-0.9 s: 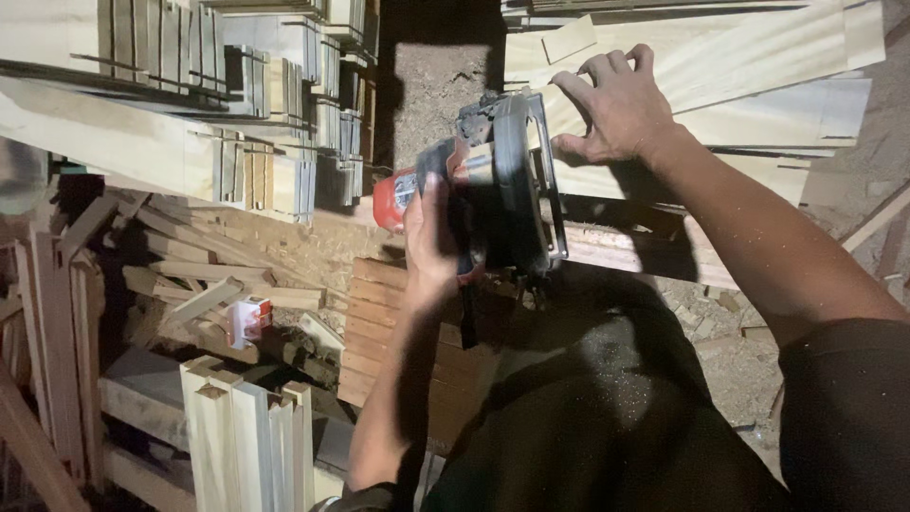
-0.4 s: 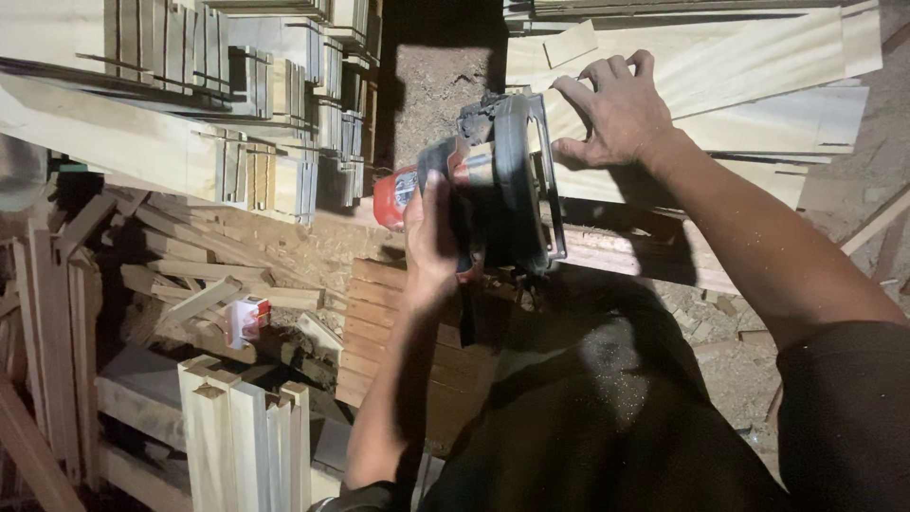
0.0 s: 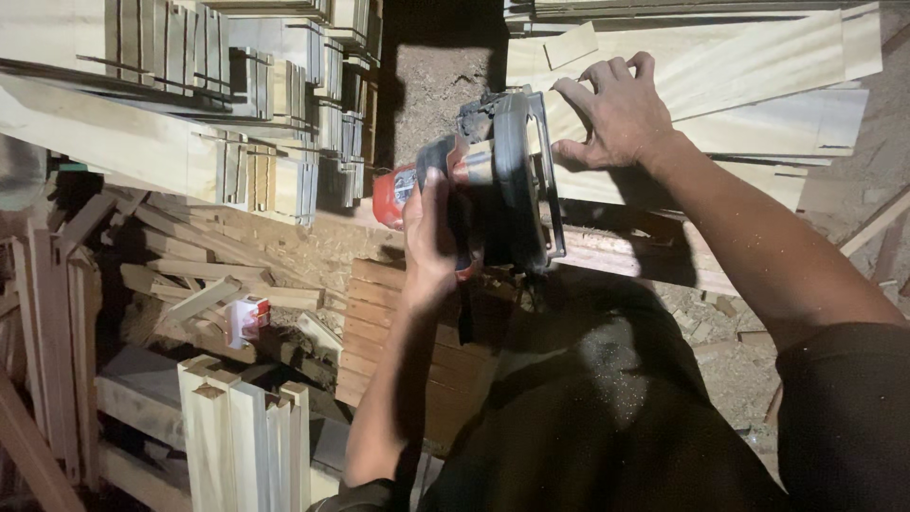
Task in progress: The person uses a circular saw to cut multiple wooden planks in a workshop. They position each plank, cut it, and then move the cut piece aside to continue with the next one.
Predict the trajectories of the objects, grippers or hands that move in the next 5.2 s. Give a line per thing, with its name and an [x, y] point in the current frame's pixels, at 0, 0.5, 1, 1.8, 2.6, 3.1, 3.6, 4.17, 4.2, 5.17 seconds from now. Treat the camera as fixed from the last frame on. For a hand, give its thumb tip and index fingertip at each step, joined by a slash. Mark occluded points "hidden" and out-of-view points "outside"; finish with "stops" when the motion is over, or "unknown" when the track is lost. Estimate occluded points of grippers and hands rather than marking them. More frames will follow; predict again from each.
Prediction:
red and black circular saw: [479, 185] [477, 180] [474, 168] [473, 149] [469, 135] [463, 121] [441, 102] [441, 243] [441, 247] [404, 318]
pale slotted plank with wavy grain: [687, 84] [686, 86] [684, 82] [684, 82] [682, 82] [678, 83] [686, 90] [697, 94] [697, 94] outside
left hand: [431, 177]/[467, 187] [430, 165]/[465, 168] [422, 157]/[450, 176] [420, 133]/[465, 146] [410, 113]/[451, 134] [401, 94]/[434, 94] [377, 60]/[422, 75] [447, 250]/[425, 222] [438, 253]/[414, 224] [360, 304]/[380, 281]
right hand: [553, 155]/[564, 87] [553, 155]/[563, 89] [552, 154]/[561, 88] [555, 152]/[562, 88] [558, 153]/[560, 90] [559, 155]/[560, 93] [556, 154]/[564, 89] [559, 152]/[547, 126] [563, 150]/[551, 123] outside

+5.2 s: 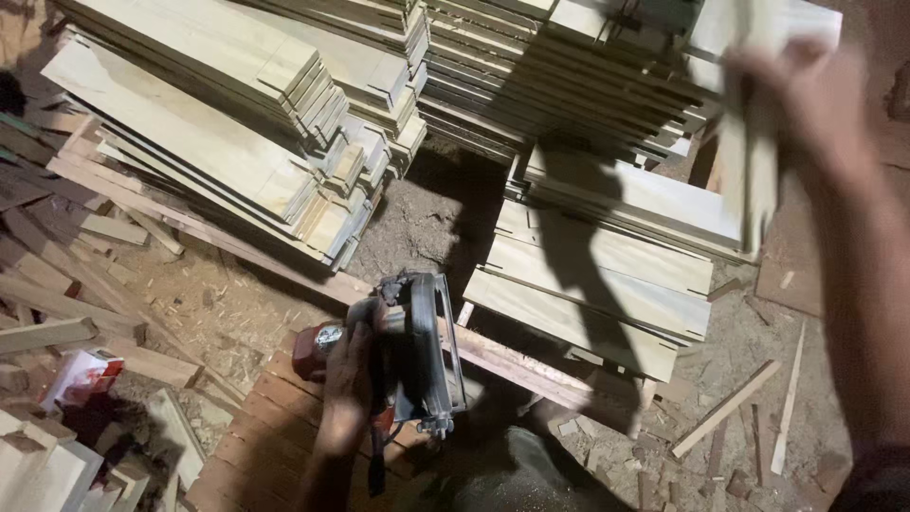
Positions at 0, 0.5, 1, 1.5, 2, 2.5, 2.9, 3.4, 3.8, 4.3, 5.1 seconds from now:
red and black circular saw: [394, 353] [398, 354] [413, 340] [416, 344] [424, 336] [483, 297] [485, 288] [489, 285] [484, 286] [489, 280] [489, 271]
pale slotted plank with wavy grain: [754, 121] [742, 56] hidden hidden hidden hidden hidden hidden hidden hidden hidden
whitish slotted plank with brown corner: [650, 198] [650, 198] [650, 198] [666, 185] [621, 264] [632, 267] stops
left hand: [358, 329]/[383, 314] [373, 336]/[387, 313] [381, 355]/[379, 325] [377, 333]/[390, 335] [388, 314]/[423, 324] [466, 316]/[456, 265] [451, 279]/[468, 255] [460, 276]/[477, 276] [450, 267]/[469, 253] [455, 277]/[474, 264] [454, 256]/[476, 273]
right hand: [726, 81]/[743, 78] [744, 59]/[773, 30] unknown

